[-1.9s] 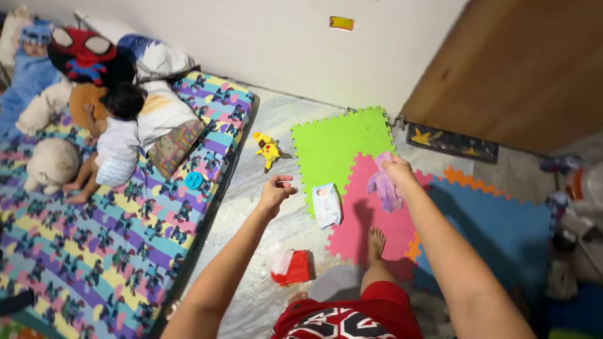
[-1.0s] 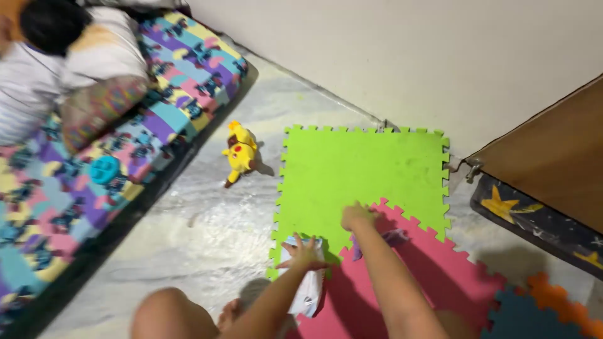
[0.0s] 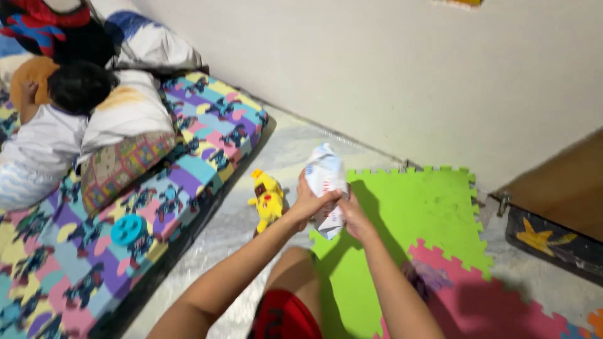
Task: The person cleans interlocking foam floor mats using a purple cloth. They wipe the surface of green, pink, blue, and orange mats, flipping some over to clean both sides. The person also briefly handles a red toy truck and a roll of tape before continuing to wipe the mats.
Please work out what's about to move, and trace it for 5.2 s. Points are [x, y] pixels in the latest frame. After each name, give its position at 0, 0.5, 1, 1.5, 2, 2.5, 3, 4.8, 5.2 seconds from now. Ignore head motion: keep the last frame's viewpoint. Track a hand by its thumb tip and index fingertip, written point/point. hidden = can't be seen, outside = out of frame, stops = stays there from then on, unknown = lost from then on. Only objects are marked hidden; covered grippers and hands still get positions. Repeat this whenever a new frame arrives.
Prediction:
purple cloth: [426, 278] [426, 278] [426, 278] [407, 270] [360, 149] [300, 124] [312, 129] [268, 159] [163, 334]
white wet wipes pack: [326, 188] [230, 109] [216, 113] stops
yellow Pikachu plush: [269, 202] [269, 202] [269, 202] [269, 202] [255, 205] [258, 179] [219, 79] hidden hidden
green foam puzzle mat: [400, 247] [400, 247] [387, 233] [380, 232] [348, 206] stops
left hand: [335, 192]/[306, 168] [221, 106]/[233, 106] [334, 181]/[335, 174] [359, 222]/[361, 215] [271, 199]/[271, 181] [251, 178]/[249, 178] [238, 96]/[214, 91] outside outside
right hand: [333, 200]/[336, 184] [266, 148]/[268, 130] [342, 185]/[347, 183] [395, 251]/[404, 253] [351, 158]/[358, 153] [290, 136]/[284, 126] [305, 142]/[304, 128] [259, 172]/[261, 156] [162, 336]/[151, 332]

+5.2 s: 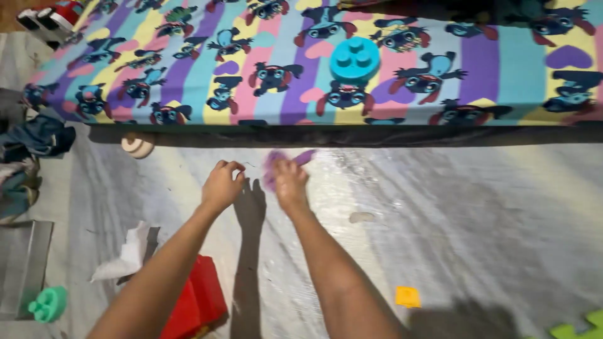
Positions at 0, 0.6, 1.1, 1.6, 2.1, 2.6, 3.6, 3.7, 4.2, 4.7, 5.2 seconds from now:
purple cloth: [285, 167] [517, 196] [538, 233] [427, 239] outside outside [520, 236] [545, 209] [562, 178] outside [581, 156]
green foam puzzle mat: [582, 330] [582, 330] [582, 330] outside outside outside outside outside outside stops
left hand: [243, 174]/[243, 169] [334, 162]/[339, 159] [550, 211]/[556, 211] [518, 261]/[508, 253] outside/[560, 330] outside [505, 186]/[524, 169] [501, 185]/[519, 165] [502, 179]/[525, 157] [514, 176]/[527, 156] [518, 172]/[520, 145]
right hand: [284, 167]/[284, 155] [488, 176]/[497, 168] [497, 244]/[505, 226] [429, 284]/[430, 275] outside outside [508, 245]/[505, 221] [548, 220]/[530, 195] [559, 175]/[556, 172] [594, 161]/[592, 160] [574, 162]/[568, 157]

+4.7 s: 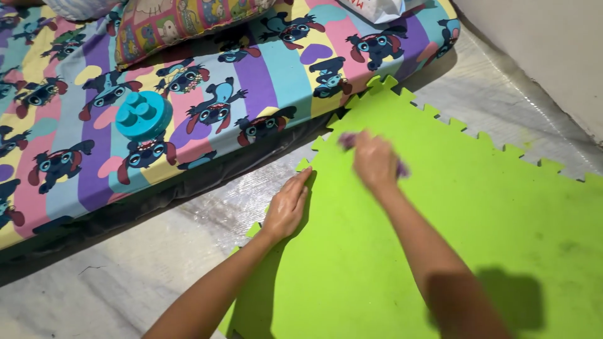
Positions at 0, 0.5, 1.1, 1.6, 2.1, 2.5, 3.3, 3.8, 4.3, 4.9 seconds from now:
purple cloth: [369, 153] [350, 147] [404, 137] [331, 208] [302, 299] [380, 140] [382, 216] [357, 145] [359, 144] [422, 130]
left hand: [305, 188]/[308, 165] [302, 184]/[299, 159] [303, 186]/[303, 162] [305, 190]/[306, 170] [304, 180]/[307, 166] [307, 185]/[302, 159] [335, 190]/[334, 163] [320, 169]/[313, 147] [320, 166]/[315, 146] [350, 188]/[360, 164]
right hand: [358, 148]/[357, 148] [348, 154]/[343, 151] [388, 142]/[380, 140] [338, 207]/[334, 208] [293, 296]/[290, 286] [367, 135]/[366, 131] [382, 229]/[384, 226] [344, 139]/[343, 133] [343, 137]/[343, 131] [417, 120]/[413, 113]

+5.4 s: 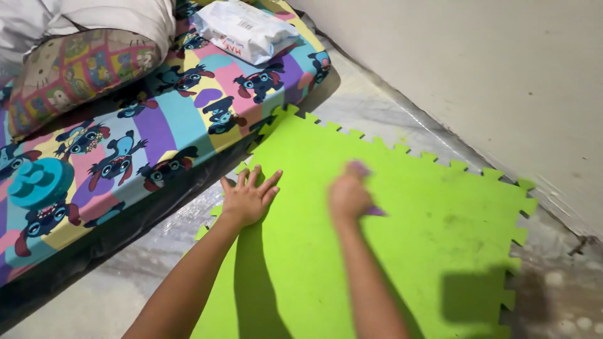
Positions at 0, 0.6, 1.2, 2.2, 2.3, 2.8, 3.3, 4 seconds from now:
purple cloth: [362, 186] [433, 203] [459, 182] [450, 279] [467, 227] [450, 298] [465, 300] [501, 269]
left hand: [276, 189]/[278, 170] [355, 209]/[352, 187] [390, 215]/[381, 185] [387, 208]/[372, 177] [388, 207]/[375, 176] [406, 214]/[404, 186] stops
right hand: [355, 177]/[361, 166] [424, 215]/[430, 210] [452, 188]/[452, 180] [443, 276]/[444, 267] [459, 227]/[457, 221] [436, 293]/[438, 284] [450, 294]/[454, 284] [475, 255]/[485, 253]

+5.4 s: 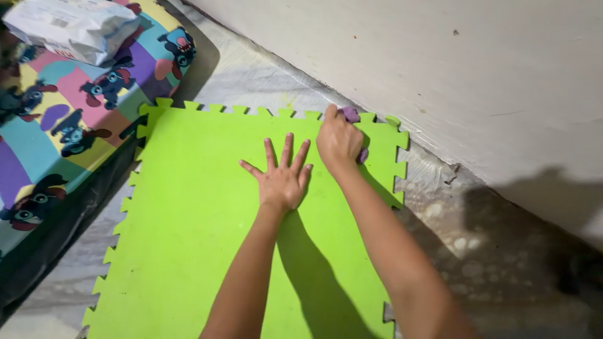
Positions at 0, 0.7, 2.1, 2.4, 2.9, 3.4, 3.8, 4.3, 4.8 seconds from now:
purple cloth: [352, 130] [329, 116] [346, 168] [314, 275] [330, 180] outside [353, 158] [330, 183] outside
left hand: [309, 167]/[307, 142] [307, 165]/[293, 142] [289, 204]/[284, 178] [288, 214]/[281, 186] [286, 216]/[279, 189] [284, 218]/[277, 191] [283, 214]/[274, 187] [282, 214]/[276, 186] [279, 208]/[271, 184]
right hand: [330, 121]/[334, 118] [303, 103]/[305, 98] [314, 149]/[315, 142] [288, 275]/[289, 264] [306, 177]/[303, 164] outside [315, 163]/[318, 157] [307, 202]/[312, 195] outside

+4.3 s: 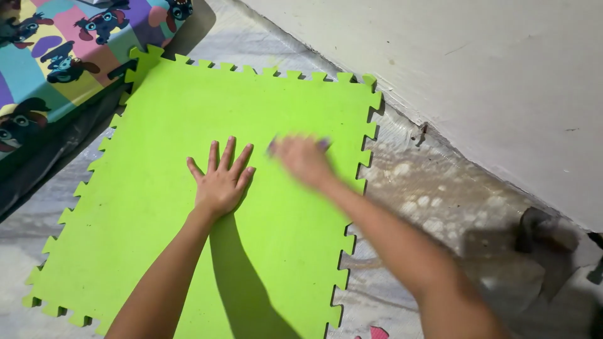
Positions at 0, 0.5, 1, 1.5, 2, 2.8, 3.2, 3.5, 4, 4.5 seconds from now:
purple cloth: [299, 146] [265, 282] [335, 153] [355, 145] [333, 146] [226, 280] [295, 184] [246, 317] [305, 235] [237, 267]
left hand: [251, 169]/[249, 145] [250, 166]/[246, 144] [256, 167]/[245, 145] [256, 168]/[246, 145] [256, 168]/[246, 145] [249, 165]/[238, 144] [204, 278]/[188, 254] [188, 314]/[171, 287] [183, 313]/[169, 285] [165, 260]/[156, 235]
right hand: [275, 160]/[281, 156] [261, 302]/[257, 298] [329, 155]/[334, 145] [345, 147]/[353, 139] [325, 151]/[328, 147] [235, 273]/[233, 260] [289, 186]/[299, 182] [244, 320]/[254, 315] [299, 240]/[307, 244] [233, 271]/[250, 263]

